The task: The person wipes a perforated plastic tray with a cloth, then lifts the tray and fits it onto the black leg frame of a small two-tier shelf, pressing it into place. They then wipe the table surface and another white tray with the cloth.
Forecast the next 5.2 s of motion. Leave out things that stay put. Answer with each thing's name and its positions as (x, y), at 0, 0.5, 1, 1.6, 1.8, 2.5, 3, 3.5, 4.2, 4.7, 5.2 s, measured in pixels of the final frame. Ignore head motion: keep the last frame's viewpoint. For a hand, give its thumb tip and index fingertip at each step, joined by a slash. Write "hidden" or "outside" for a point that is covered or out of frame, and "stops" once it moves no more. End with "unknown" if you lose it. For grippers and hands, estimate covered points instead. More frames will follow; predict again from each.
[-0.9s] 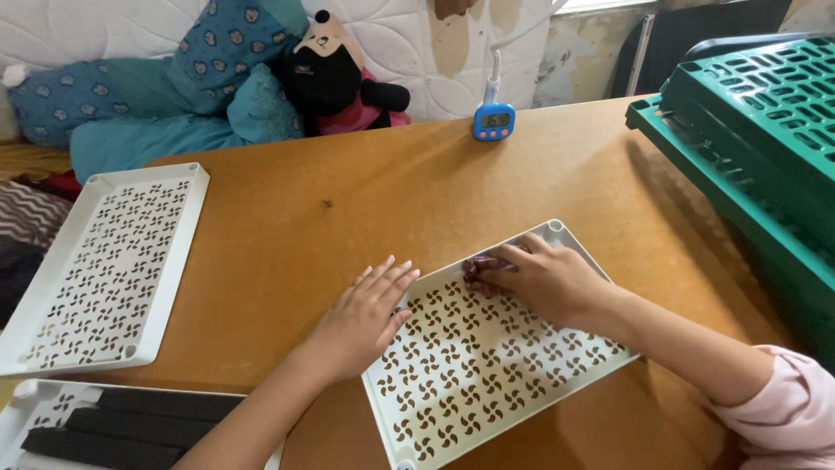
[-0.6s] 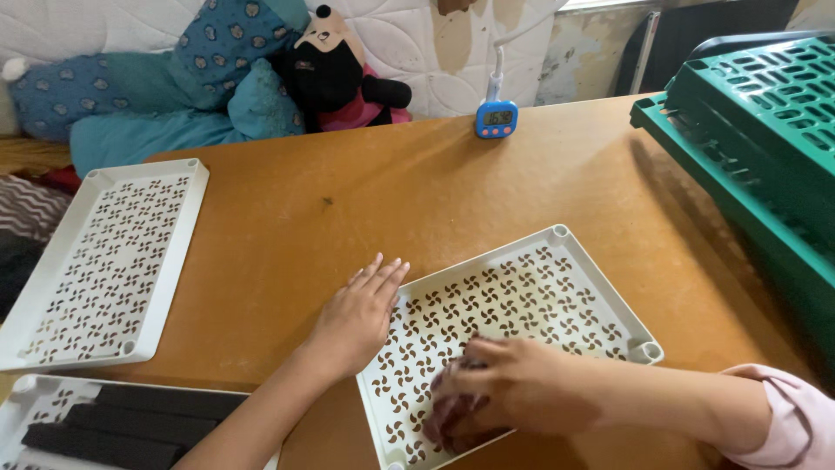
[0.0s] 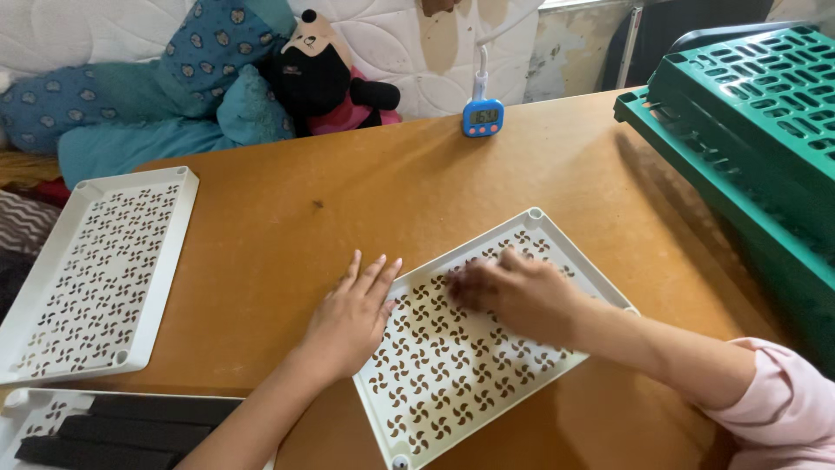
purple cloth: (467, 287) (451, 352) (471, 281) (448, 359) (452, 322) (428, 397) (510, 270) (441, 360) (485, 320) (442, 337) (451, 293)
left hand: (392, 303)/(393, 261) (393, 300)/(398, 266) (384, 288)/(389, 255) (391, 291)/(399, 265) (389, 293)/(399, 270) (387, 289)/(393, 264) stops
right hand: (492, 305)/(455, 297) (482, 357)/(450, 360) (497, 302)/(465, 286) (477, 374)/(455, 366) (487, 333)/(450, 328) (471, 395)/(439, 409) (535, 293)/(507, 262) (478, 370)/(445, 367) (559, 363)/(501, 320) (468, 355)/(448, 340) (477, 314)/(457, 293)

